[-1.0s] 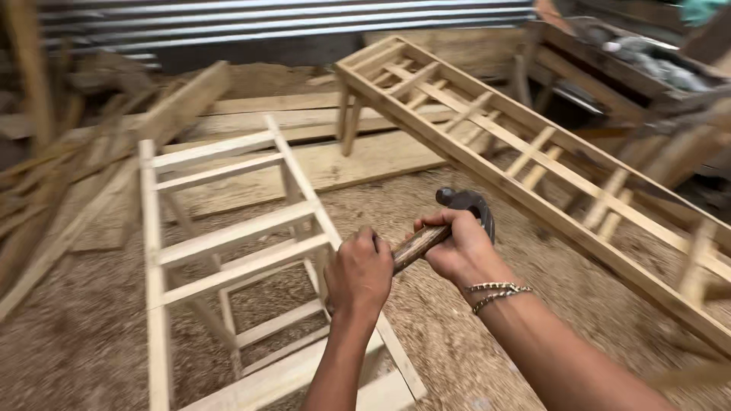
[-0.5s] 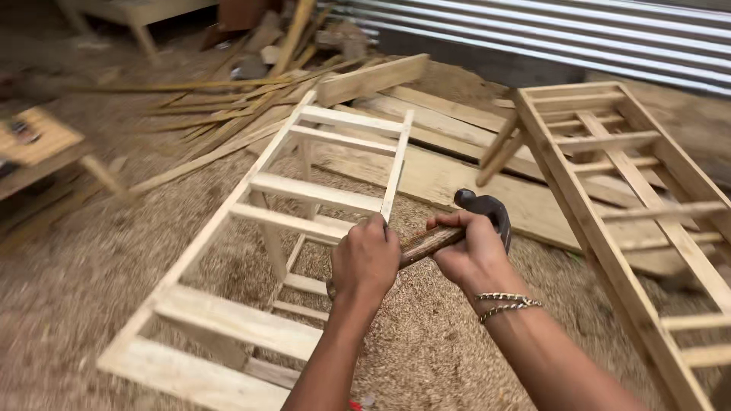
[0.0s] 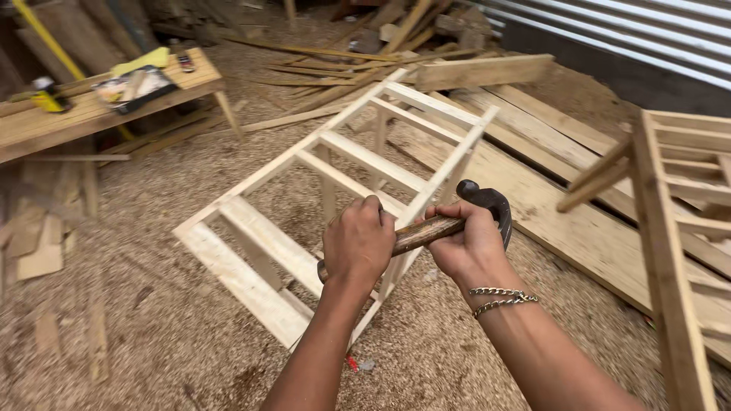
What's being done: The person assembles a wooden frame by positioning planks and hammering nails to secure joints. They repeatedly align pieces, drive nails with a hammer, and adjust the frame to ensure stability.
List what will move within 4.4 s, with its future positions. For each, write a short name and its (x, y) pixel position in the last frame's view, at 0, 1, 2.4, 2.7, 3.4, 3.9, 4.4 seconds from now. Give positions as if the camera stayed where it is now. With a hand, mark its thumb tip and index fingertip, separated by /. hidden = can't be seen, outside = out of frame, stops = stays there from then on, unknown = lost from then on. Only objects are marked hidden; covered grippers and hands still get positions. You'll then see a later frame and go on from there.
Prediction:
claw hammer with wooden handle: (434, 229) (182, 390) outside outside outside outside outside
left hand: (382, 212)/(374, 211) outside outside outside outside outside outside
right hand: (445, 209)/(446, 204) (175, 361)/(183, 358) outside outside outside outside outside

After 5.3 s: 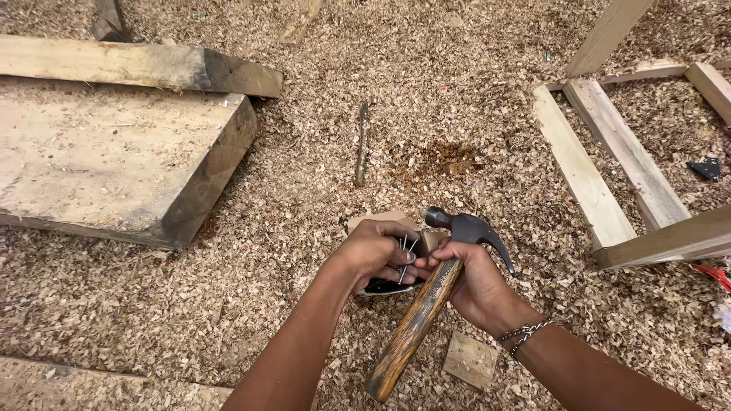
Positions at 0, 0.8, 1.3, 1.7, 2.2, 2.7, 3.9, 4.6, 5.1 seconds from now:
claw hammer with wooden handle: (436, 288) (453, 279) (472, 288) (475, 290) (478, 269) (529, 164) hidden hidden hidden
handful of nails: (405, 258) (391, 261) hidden hidden hidden hidden hidden hidden hidden
left hand: (408, 256)/(417, 237) (403, 234)/(408, 248) (391, 270)/(390, 269) (398, 261)/(399, 257) (394, 255)/(388, 250) (460, 98)/(458, 123) unknown
right hand: (438, 253)/(431, 255) (458, 245)/(455, 249) (475, 255)/(474, 258) (473, 258)/(474, 259) (467, 249)/(463, 248) (521, 191)/(507, 180) unknown

